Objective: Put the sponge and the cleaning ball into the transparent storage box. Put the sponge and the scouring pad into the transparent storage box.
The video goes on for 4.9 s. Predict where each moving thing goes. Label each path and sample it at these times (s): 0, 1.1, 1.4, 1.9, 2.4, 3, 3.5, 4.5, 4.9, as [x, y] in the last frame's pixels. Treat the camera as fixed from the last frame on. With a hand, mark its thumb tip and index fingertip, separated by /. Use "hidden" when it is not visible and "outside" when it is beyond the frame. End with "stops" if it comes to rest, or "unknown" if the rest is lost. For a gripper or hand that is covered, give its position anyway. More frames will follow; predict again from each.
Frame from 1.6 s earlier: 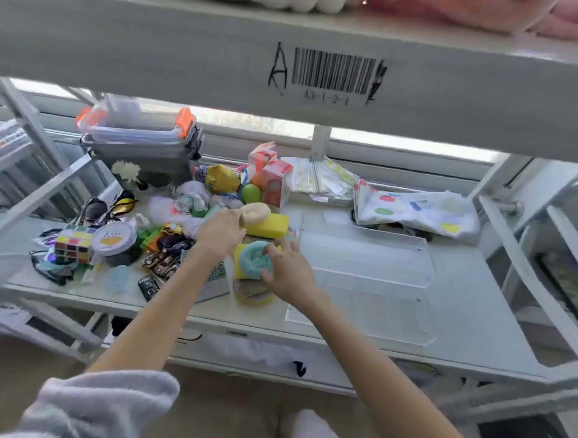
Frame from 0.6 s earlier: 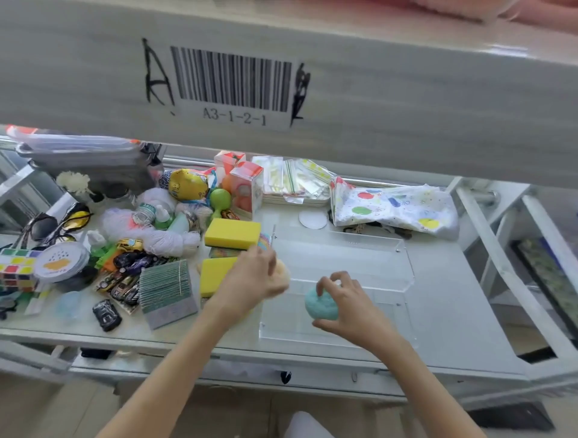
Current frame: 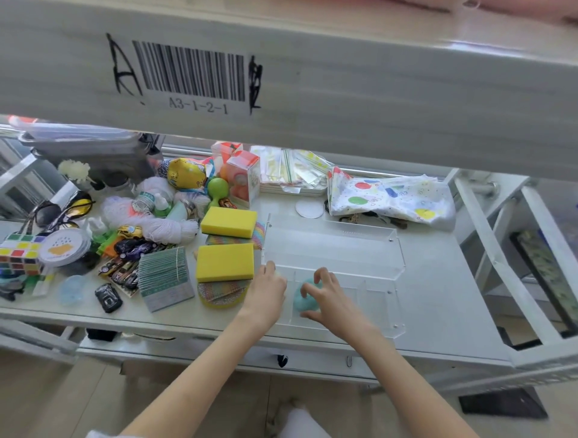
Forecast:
yellow rectangular sponge: [226, 262] [235, 263] [227, 260] [278, 226] [299, 238] [282, 235] [282, 235] hidden hidden
yellow rectangular sponge: [228, 222] [216, 218] [214, 216] [338, 223] [362, 246] [354, 245] [354, 245] [354, 245] hidden
rainbow striped scouring pad: [222, 289] [222, 289] [222, 289] [222, 289] [222, 289] [223, 272] [223, 264] [313, 234] [305, 238]
rainbow striped scouring pad: [246, 238] [246, 238] [246, 238] [246, 238] [246, 238] [218, 233] [220, 212] [372, 243] [361, 243]
left hand: [280, 286]/[281, 281] [222, 282]/[228, 251] [215, 278]/[222, 247] [268, 245]/[274, 215] [282, 238]/[289, 222] [230, 299]/[221, 254] [232, 292]/[219, 242] [326, 240]/[295, 211] [322, 250]/[281, 224]
right hand: [301, 311]/[303, 292] [231, 236]/[231, 211] [226, 236]/[228, 211] [351, 242]/[349, 220] [357, 242]/[352, 230] [237, 249]/[232, 230] [234, 233]/[231, 207] [371, 266]/[369, 231] [368, 264]/[356, 235]

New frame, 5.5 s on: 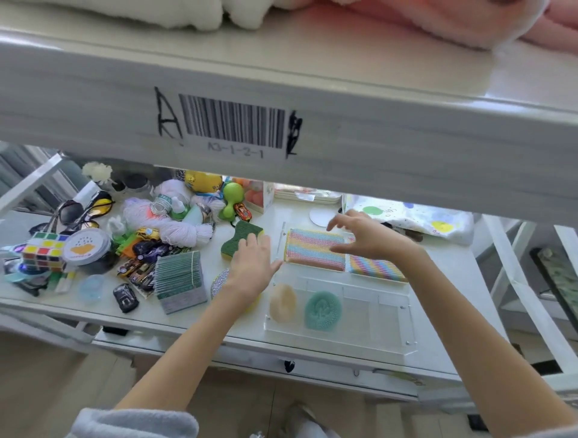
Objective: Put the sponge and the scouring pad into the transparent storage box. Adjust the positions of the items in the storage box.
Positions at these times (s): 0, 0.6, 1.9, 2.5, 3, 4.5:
round silver and yellow sponge: [225, 286] [242, 288] [360, 311] [382, 315] [370, 313] [357, 313]
wavy green and yellow sponge: [241, 239] [237, 244] [408, 304] [404, 316] [396, 320] [405, 327]
left hand: [282, 256]/[264, 239] [247, 307]/[234, 259] [354, 330]/[359, 290] [360, 308]/[378, 288] [365, 302]/[366, 281] [320, 254]/[298, 236]
right hand: [330, 246]/[328, 229] [226, 261]/[234, 240] [411, 286]/[402, 283] [415, 287]/[406, 287] [412, 292]/[410, 284] [380, 279]/[366, 241]

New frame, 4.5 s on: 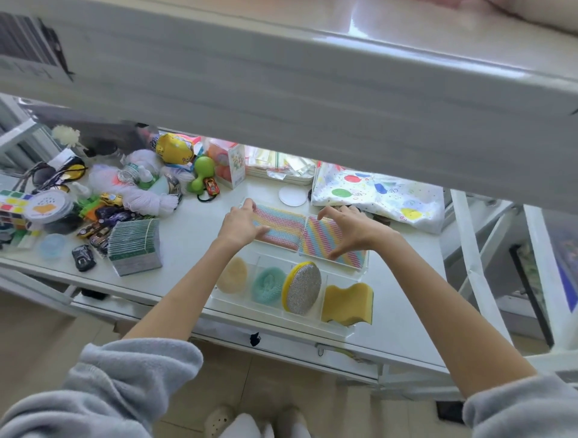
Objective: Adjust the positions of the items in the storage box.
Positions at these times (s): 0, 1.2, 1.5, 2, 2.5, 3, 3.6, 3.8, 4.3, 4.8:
yellow rectangular sponge: hidden [330, 250] [330, 250] [330, 250] [342, 252] [307, 222] [263, 218] [271, 223] [274, 225] [278, 222]
rainbow striped scouring pad: [276, 227] [259, 223] [264, 223] [342, 242] [356, 251] [356, 245] [316, 250] [315, 251] hidden hidden
rainbow striped scouring pad: [332, 241] [278, 220] [280, 213] [341, 219] [356, 229] [357, 222] [321, 234] [320, 235] [325, 242] [325, 242]
left hand: [271, 228]/[253, 210] [267, 209]/[259, 198] [277, 205]/[275, 198] [312, 212]/[308, 214] [324, 253]/[316, 231] [299, 217]/[298, 196] [252, 208]/[255, 196] [257, 215]/[255, 204] [272, 234]/[277, 217] [276, 226]/[282, 213]
right hand: [327, 256]/[319, 218] [265, 233]/[268, 198] [272, 247]/[272, 192] [334, 248]/[333, 194] [349, 260]/[347, 207] [348, 249]/[352, 201] [311, 254]/[310, 215] [306, 255]/[310, 221] [322, 251]/[315, 230] [323, 245]/[315, 230]

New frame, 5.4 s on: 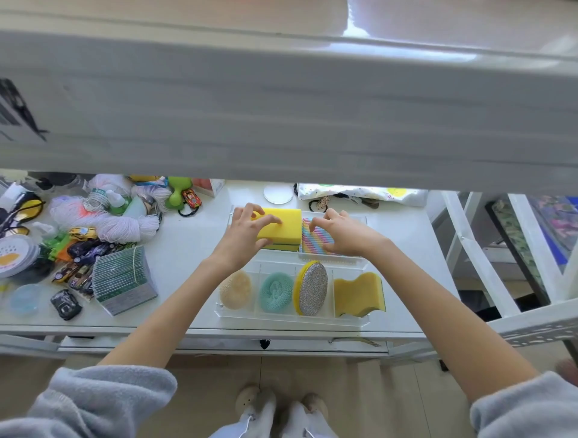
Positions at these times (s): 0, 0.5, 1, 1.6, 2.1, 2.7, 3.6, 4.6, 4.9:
yellow rectangular sponge: [275, 226] [270, 227] [264, 229] stops
wavy green and yellow sponge: [359, 295] [359, 295] [359, 295] [359, 295] [359, 295] [359, 295] [359, 295] [357, 294] [329, 290]
left hand: [271, 239]/[279, 221] [251, 238]/[272, 220] [247, 241]/[258, 223] [236, 299]/[246, 273] [243, 298]/[239, 274] [246, 295]/[242, 271] [273, 299]/[277, 280] stops
right hand: [323, 240]/[310, 228] [293, 237]/[294, 228] [288, 237]/[291, 225] [281, 293]/[271, 281] [274, 305]/[270, 287] [276, 291]/[264, 281] [307, 290]/[292, 273] [360, 309]/[346, 282] [328, 306]/[321, 270]

